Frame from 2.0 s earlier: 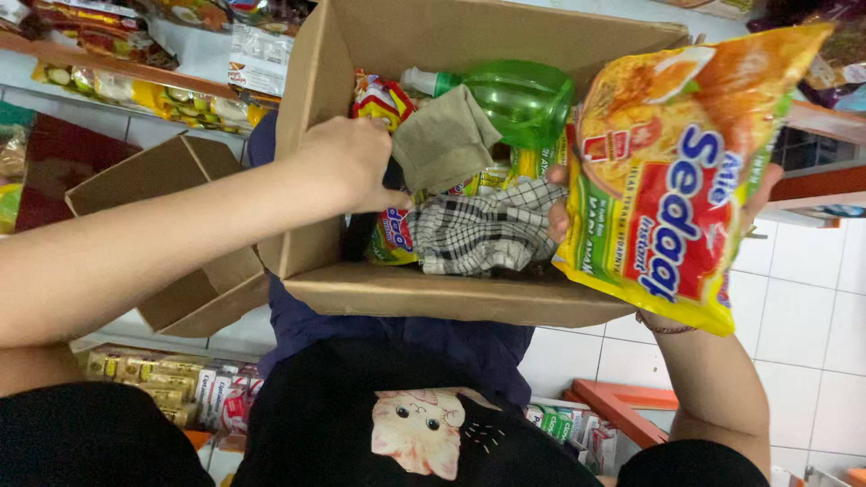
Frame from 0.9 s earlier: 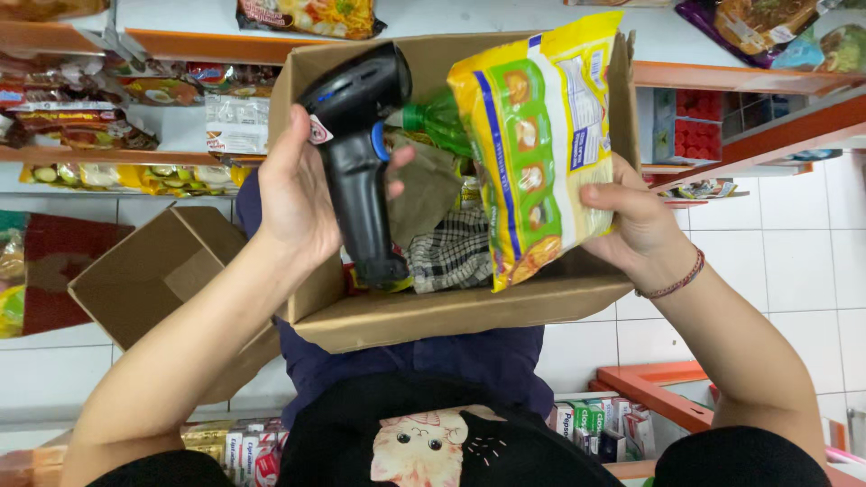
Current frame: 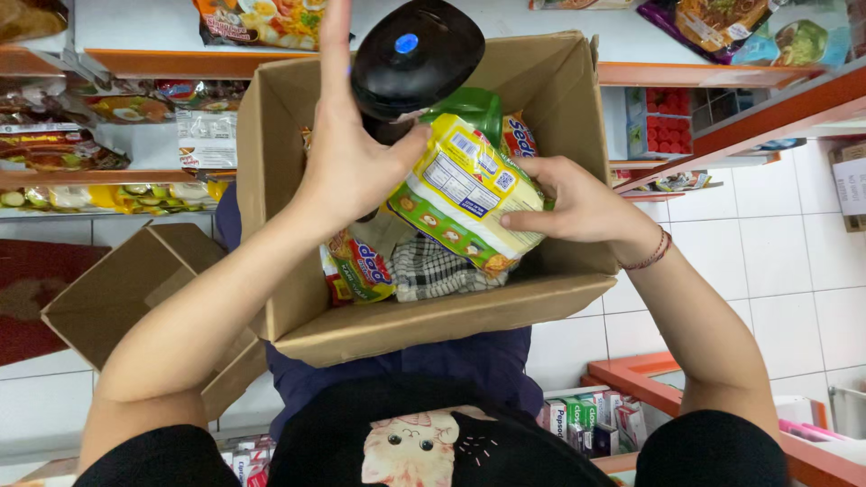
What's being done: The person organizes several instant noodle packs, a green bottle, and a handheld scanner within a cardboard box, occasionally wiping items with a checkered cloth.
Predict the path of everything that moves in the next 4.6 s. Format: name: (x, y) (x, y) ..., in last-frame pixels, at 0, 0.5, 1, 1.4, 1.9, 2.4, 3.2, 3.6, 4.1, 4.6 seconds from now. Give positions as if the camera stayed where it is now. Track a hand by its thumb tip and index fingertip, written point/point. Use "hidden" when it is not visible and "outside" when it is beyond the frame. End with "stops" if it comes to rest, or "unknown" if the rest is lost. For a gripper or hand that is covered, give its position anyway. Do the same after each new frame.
yellow Mie Sedaap noodle pack: (467, 193) (460, 217) (467, 225) (472, 201) (476, 190) (495, 160) (497, 139) (484, 145) (478, 138) (469, 154)
black handheld barcode scanner: (409, 78) (422, 115) (369, 114) (381, 159) (384, 119) (428, 187) (383, 139) (383, 159) hidden hidden
left hand: (427, 129)/outside (438, 153)/(342, 4) (386, 110)/(405, 78) (382, 185)/(416, 164) (418, 160)/(408, 122) (435, 225)/(408, 160) (391, 190)/(366, 126) (383, 216)/(394, 112) (383, 128)/(432, 143) (442, 187)/(424, 121)
right hand: (500, 228)/(477, 187) (500, 241)/(479, 208) (508, 247)/(481, 205) (505, 222)/(485, 190) (515, 209)/(496, 173) (512, 193)/(505, 156) (520, 177)/(517, 146) (512, 183)/(510, 144) (523, 188)/(505, 142) (495, 224)/(468, 198)

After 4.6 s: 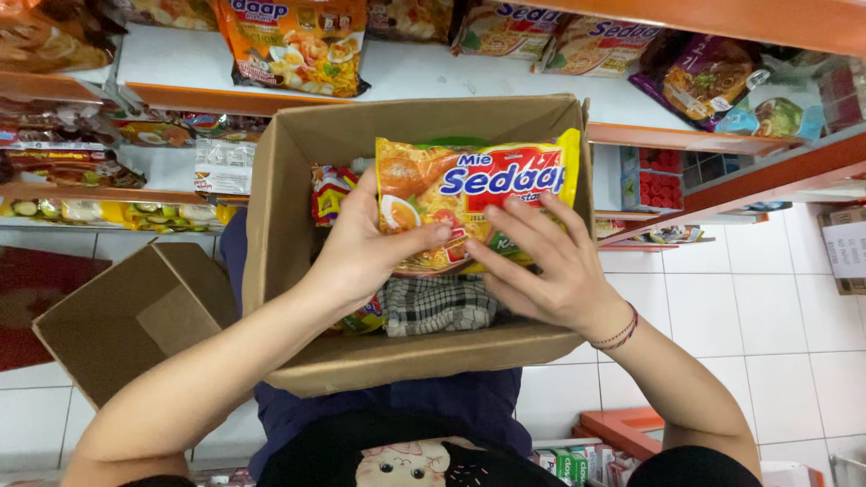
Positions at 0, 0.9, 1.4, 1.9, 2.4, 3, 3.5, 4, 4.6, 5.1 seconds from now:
yellow Mie Sedaap noodle pack: (474, 200) outside outside outside outside outside hidden hidden hidden hidden
yellow Mie Sedaap noodle pack: (506, 190) (506, 190) (506, 190) (506, 190) (506, 190) (506, 190) (506, 190) (506, 190) (504, 216) (542, 191)
left hand: (447, 229)/(433, 167) (311, 29)/outside outside outside outside outside (386, 184)/(400, 109) (484, 220)/(461, 226) (484, 212)/(481, 227) (491, 266)/(462, 264)
right hand: (494, 265)/(471, 242) (453, 67)/outside outside outside outside outside (536, 128)/(529, 89) (574, 216)/(563, 212) (573, 220)/(558, 213) (631, 212)/(589, 145)

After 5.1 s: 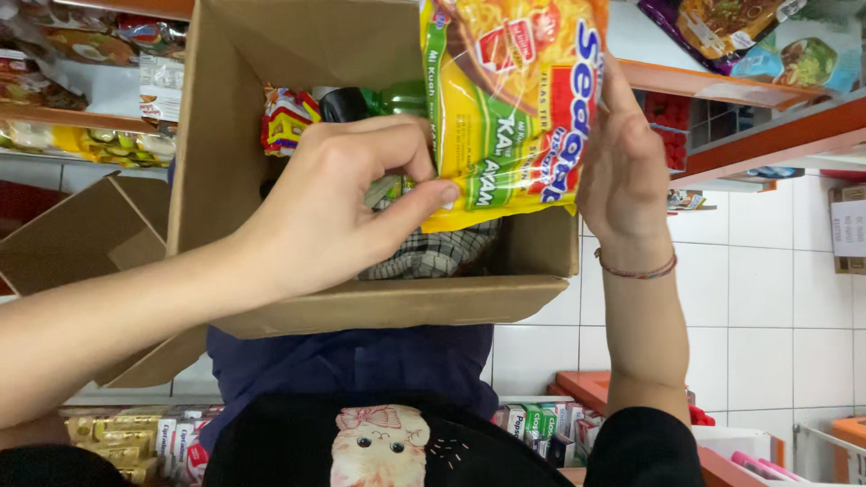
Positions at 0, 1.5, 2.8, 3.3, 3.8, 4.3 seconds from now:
yellow Mie Sedaap noodle pack: (514, 101) (529, 114) (467, 42) outside outside (417, 11)
olive green cloth: (383, 189) (390, 167) outside (418, 41) (418, 40) (399, 109)
left hand: (444, 193)/(410, 190) (372, 202)/(352, 192) (404, 70)/outside (437, 94)/outside (433, 79)/outside (388, 147)/(460, 94)
right hand: (624, 134)/(584, 52) (515, 146)/(539, 82) (443, 33)/outside (506, 9)/outside outside outside

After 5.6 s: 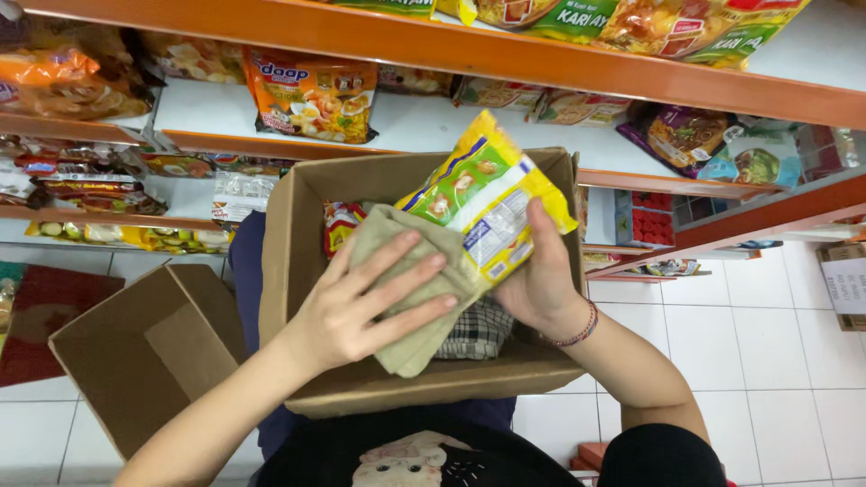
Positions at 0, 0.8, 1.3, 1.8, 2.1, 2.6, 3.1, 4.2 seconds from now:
yellow Mie Sedaap noodle pack: (483, 206) (489, 248) (555, 203) (610, 245) (607, 256) (636, 262) (528, 175) (443, 179)
olive green cloth: (413, 287) (458, 181) (461, 278) (408, 236) (410, 253) (410, 253) (410, 253) hidden
black and white checkered cloth: (476, 329) (476, 329) (476, 329) (476, 329) (489, 323) (531, 296) (512, 294) (448, 254)
left hand: (414, 311)/(446, 290) (498, 243)/(512, 176) (463, 318)/(490, 305) (430, 319)/(473, 280) (468, 334)/(523, 342) (457, 282)/(472, 265) (513, 327)/(592, 297) (472, 280)/(496, 232)
right hand: (537, 204)/(482, 172) (539, 220)/(479, 202) (649, 182)/(587, 153) (672, 252)/(650, 218) (668, 257)/(644, 226) (691, 278)/(674, 225) (586, 226)/(536, 193) (510, 205)/(467, 190)

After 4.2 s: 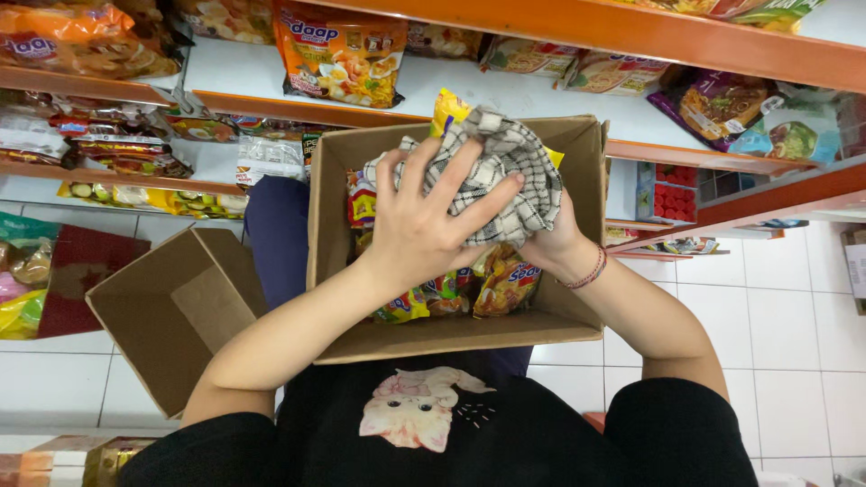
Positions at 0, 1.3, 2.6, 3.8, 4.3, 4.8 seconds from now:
yellow Mie Sedaap noodle pack: (467, 135) (516, 170) (560, 146) (518, 184) (540, 160) (523, 165)
black and white checkered cloth: (487, 176) (437, 192) (489, 224) (491, 264) stops
left hand: (492, 237)/(522, 184) (449, 253)/(446, 186) (484, 277)/(493, 268) (457, 221)/(463, 175) (396, 259)/(372, 255) (389, 278)/(384, 263)
right hand: (534, 163)/(491, 147) (593, 181)/(562, 115) (643, 127)/(585, 96) (680, 202)/(605, 136) (567, 193)/(574, 157) (566, 179)/(557, 152)

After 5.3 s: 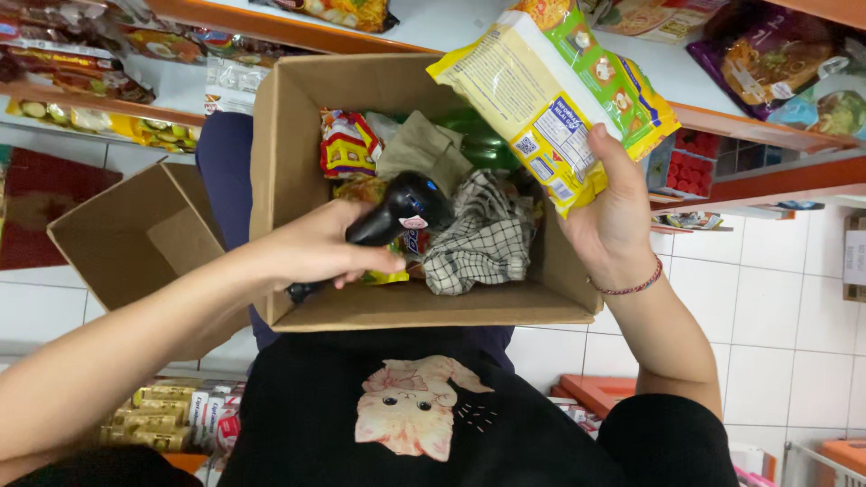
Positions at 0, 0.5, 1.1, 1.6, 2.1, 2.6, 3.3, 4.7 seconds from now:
yellow Mie Sedaap noodle pack: (555, 101) (548, 87) (561, 103) (573, 100) (584, 83) (554, 94) (593, 102) (518, 153)
black handheld barcode scanner: (399, 214) (387, 142) (460, 134) (441, 120) (460, 221) (464, 252) (434, 198) hidden
left hand: (395, 267)/(380, 256) (436, 227)/(429, 180) (508, 225)/(495, 182) (489, 209)/(468, 148) (448, 259)/(441, 196) (442, 282)/(442, 232) (409, 253)/(406, 190) (449, 188)/(462, 130)
right hand: (596, 129)/(588, 90) (583, 120)/(568, 88) (573, 144)/(524, 121) (578, 138)/(557, 98) (591, 124)/(610, 76) (571, 124)/(583, 81) (590, 128)/(610, 85) (564, 198)/(661, 85)

